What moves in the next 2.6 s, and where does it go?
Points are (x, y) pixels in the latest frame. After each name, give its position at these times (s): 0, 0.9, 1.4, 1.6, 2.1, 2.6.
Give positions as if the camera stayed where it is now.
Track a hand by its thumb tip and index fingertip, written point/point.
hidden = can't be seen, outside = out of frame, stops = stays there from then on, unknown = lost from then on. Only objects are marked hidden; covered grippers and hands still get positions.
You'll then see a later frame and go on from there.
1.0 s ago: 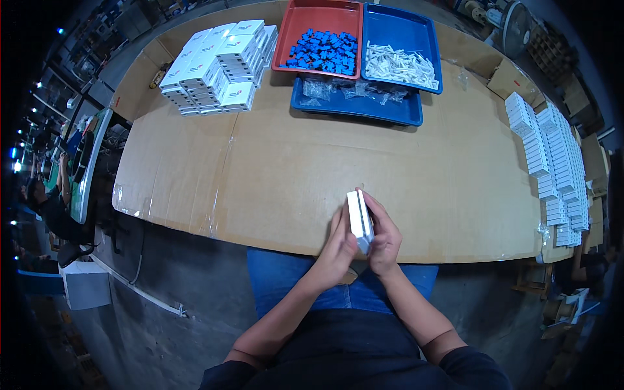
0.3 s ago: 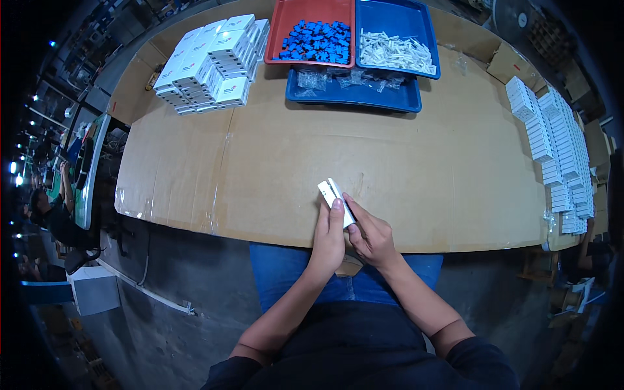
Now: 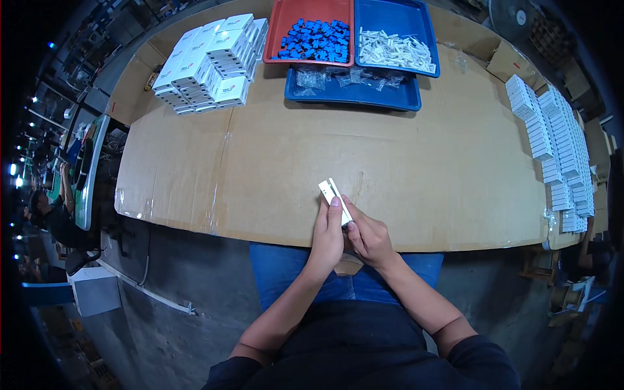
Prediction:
small white cardboard box: (335, 202) (349, 205) (334, 205) (334, 206) (330, 209) (338, 218)
left hand: (334, 199)/(343, 193) (360, 234)/(332, 175) (324, 215)/(324, 176) (326, 222)/(327, 179) (317, 220)/(318, 180) (352, 230)/(331, 186)
right hand: (350, 220)/(346, 199) (359, 208)/(354, 191) (338, 233)/(344, 199) (338, 234)/(343, 201) (347, 226)/(344, 197) (341, 219)/(340, 195)

